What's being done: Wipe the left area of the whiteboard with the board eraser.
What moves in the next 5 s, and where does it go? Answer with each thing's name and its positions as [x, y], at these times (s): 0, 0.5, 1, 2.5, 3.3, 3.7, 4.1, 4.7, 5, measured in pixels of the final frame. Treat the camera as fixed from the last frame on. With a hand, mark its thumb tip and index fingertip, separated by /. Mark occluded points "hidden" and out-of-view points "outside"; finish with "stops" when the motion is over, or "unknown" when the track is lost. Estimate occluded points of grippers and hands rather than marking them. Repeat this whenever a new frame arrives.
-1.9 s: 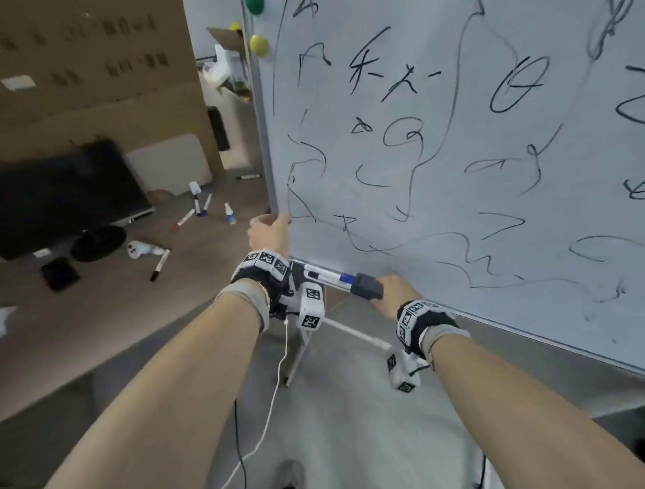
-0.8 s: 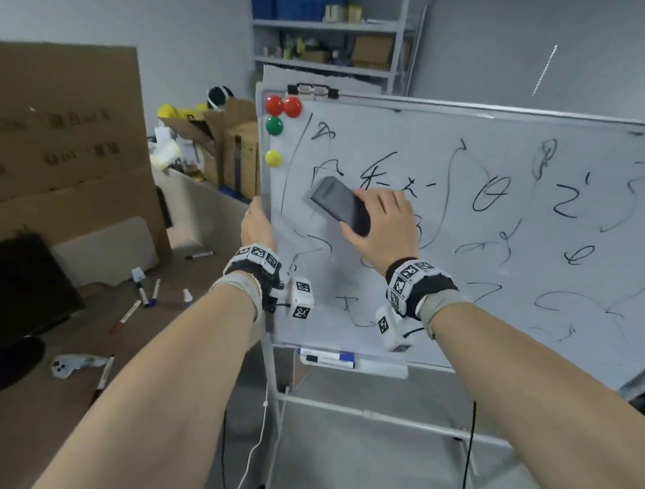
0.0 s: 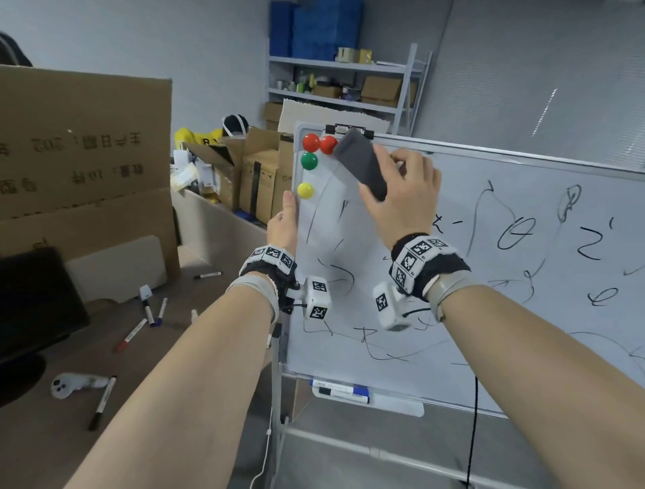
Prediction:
dark grey board eraser: [363, 164] [363, 170] [339, 209] [328, 235] [327, 248] [317, 330] [332, 255] [322, 336] [352, 257]
left hand: [288, 191]/[298, 220] [286, 192]/[298, 221] [288, 211]/[290, 233] [297, 217]/[299, 230] [276, 258]/[292, 275] [275, 296]/[296, 310] [276, 284]/[306, 304] [274, 287]/[305, 300] [284, 284]/[297, 296]
right hand: [368, 183]/[383, 148] [364, 189]/[381, 156] [348, 227]/[352, 193] [340, 250]/[338, 218] [332, 264]/[337, 232] [327, 345]/[320, 316] [335, 270]/[342, 244] [331, 350]/[326, 324] [359, 270]/[366, 244]

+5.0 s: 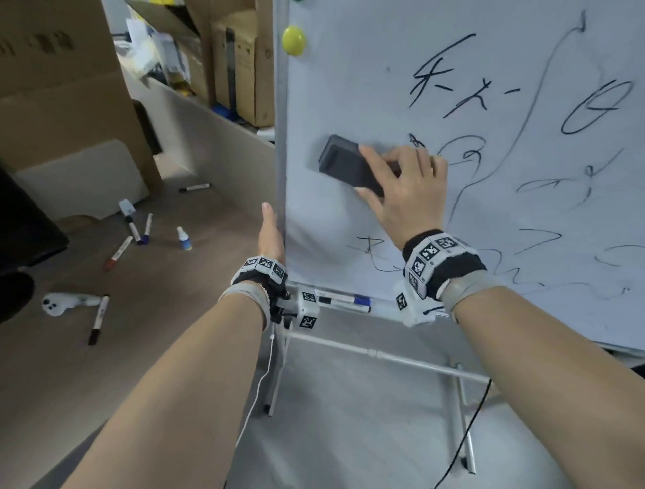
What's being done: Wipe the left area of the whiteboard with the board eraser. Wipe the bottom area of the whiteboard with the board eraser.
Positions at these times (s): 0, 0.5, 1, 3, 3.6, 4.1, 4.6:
dark grey board eraser: [353, 165] [361, 260] [382, 246] [421, 253] [428, 263] [410, 295] [504, 232]
left hand: [267, 201]/[286, 215] [275, 199]/[272, 210] [282, 198]/[280, 204] [393, 310]/[380, 322] unknown
right hand: [362, 183]/[373, 146] [369, 276]/[367, 247] [390, 265]/[390, 235] [432, 266]/[435, 242] [436, 278]/[442, 252] [422, 306]/[418, 285] [513, 242]/[522, 217]

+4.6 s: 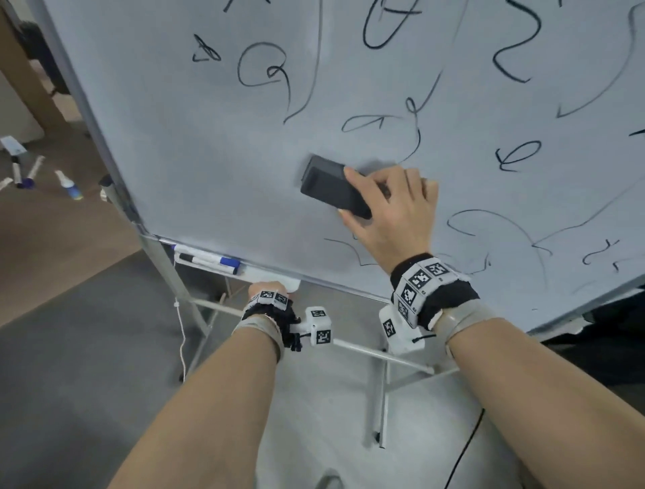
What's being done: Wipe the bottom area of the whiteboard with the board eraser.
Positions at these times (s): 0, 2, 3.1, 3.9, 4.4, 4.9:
dark grey board eraser: [338, 187] [404, 251] [439, 267] [492, 270] [502, 297] [502, 329]
left hand: [298, 288]/[288, 289] [311, 293]/[305, 296] [345, 272]/[341, 290] [382, 285]/[387, 285] [394, 287]/[388, 295] [428, 292]/[409, 298]
right hand: [348, 200]/[356, 169] [413, 263]/[420, 238] [448, 277]/[458, 256] [499, 282]/[510, 258] [509, 312]/[526, 291] [507, 344]/[520, 328]

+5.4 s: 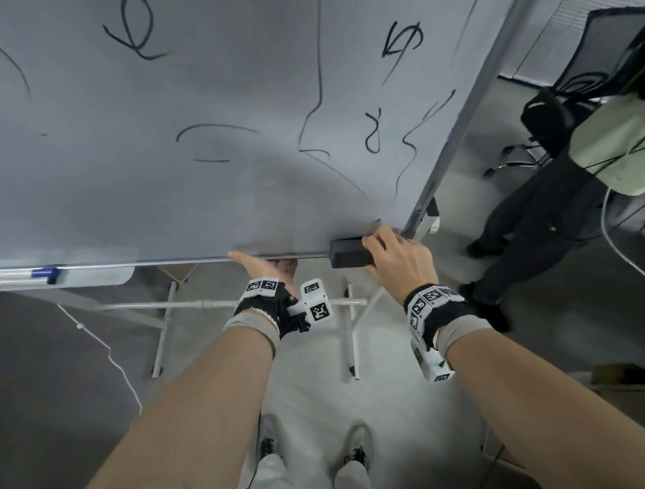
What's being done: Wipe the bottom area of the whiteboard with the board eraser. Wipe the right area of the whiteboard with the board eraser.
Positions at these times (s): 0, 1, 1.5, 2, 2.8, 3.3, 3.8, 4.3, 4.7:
dark grey board eraser: [356, 253] [364, 198] [382, 176] [452, 110] [304, 182] [259, 86] [175, 196] outside [278, 140]
left hand: [237, 242]/[263, 252] [234, 234]/[267, 261] [234, 245]/[276, 272] [247, 241]/[234, 247] [171, 221]/[181, 252] [149, 203]/[161, 231] [82, 236]/[114, 249] [147, 179]/[158, 224] [148, 192]/[157, 224]
right hand: [369, 264]/[373, 249] [376, 220]/[391, 186] [372, 203]/[411, 174] [424, 138]/[479, 118] [324, 201]/[334, 174] [275, 117]/[292, 64] [206, 213]/[178, 174] [299, 18]/outside [298, 160]/[296, 111]

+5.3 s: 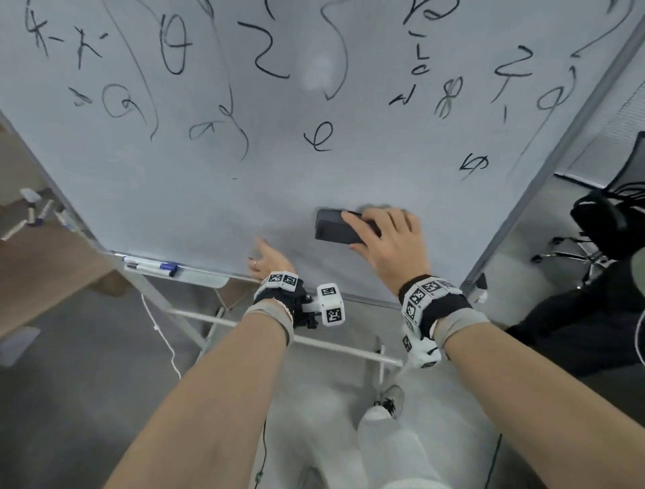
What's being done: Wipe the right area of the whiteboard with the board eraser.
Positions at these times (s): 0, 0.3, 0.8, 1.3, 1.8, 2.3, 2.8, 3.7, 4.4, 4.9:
dark grey board eraser: [344, 227] [420, 263] [277, 203] [214, 168] [404, 131] [312, 132] [416, 118] [542, 96] [337, 100] [602, 10]
left hand: [259, 238]/[251, 258] [295, 233]/[280, 258] [189, 231]/[206, 250] [141, 224]/[165, 238] [262, 180]/[246, 204] [219, 179]/[200, 210] [274, 170]/[251, 197] [307, 148]/[274, 177] [249, 133]/[224, 164] [300, 112]/[268, 145]
right hand: [354, 242]/[353, 212] [430, 276]/[430, 247] [294, 222]/[282, 192] [229, 187]/[218, 155] [395, 146]/[431, 124] [313, 153]/[328, 120] [407, 142]/[437, 119] [519, 119]/[570, 99] [338, 128]/[352, 89] [576, 30]/outside

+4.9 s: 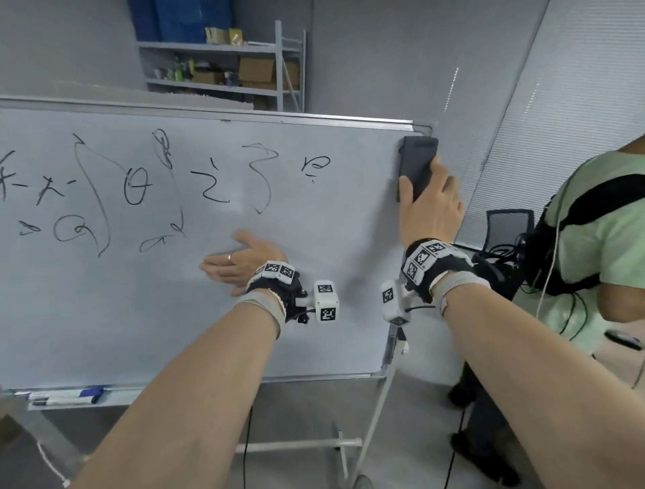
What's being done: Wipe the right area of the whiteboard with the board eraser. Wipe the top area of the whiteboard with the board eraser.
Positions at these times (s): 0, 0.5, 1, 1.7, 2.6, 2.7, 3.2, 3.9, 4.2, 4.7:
dark grey board eraser: [416, 168] [348, 165] [312, 163] [309, 148] [288, 128] [284, 127] [238, 154] [278, 189] [247, 243] [225, 159]
left hand: [233, 234]/[206, 260] [218, 230]/[196, 257] [187, 249]/[171, 276] [168, 252]/[172, 278] [148, 252]/[146, 277] [140, 253]/[146, 283] [134, 258]/[135, 289] [136, 263]/[134, 289] [140, 270]/[139, 296] [97, 273]/[87, 301]
right hand: [406, 179]/[437, 164] [347, 180]/[365, 155] [310, 179]/[330, 155] [304, 165]/[324, 141] [288, 139]/[304, 111] [285, 141]/[302, 112] [244, 168]/[250, 136] [277, 202]/[295, 181] [253, 257]/[263, 233] [231, 176]/[243, 148]

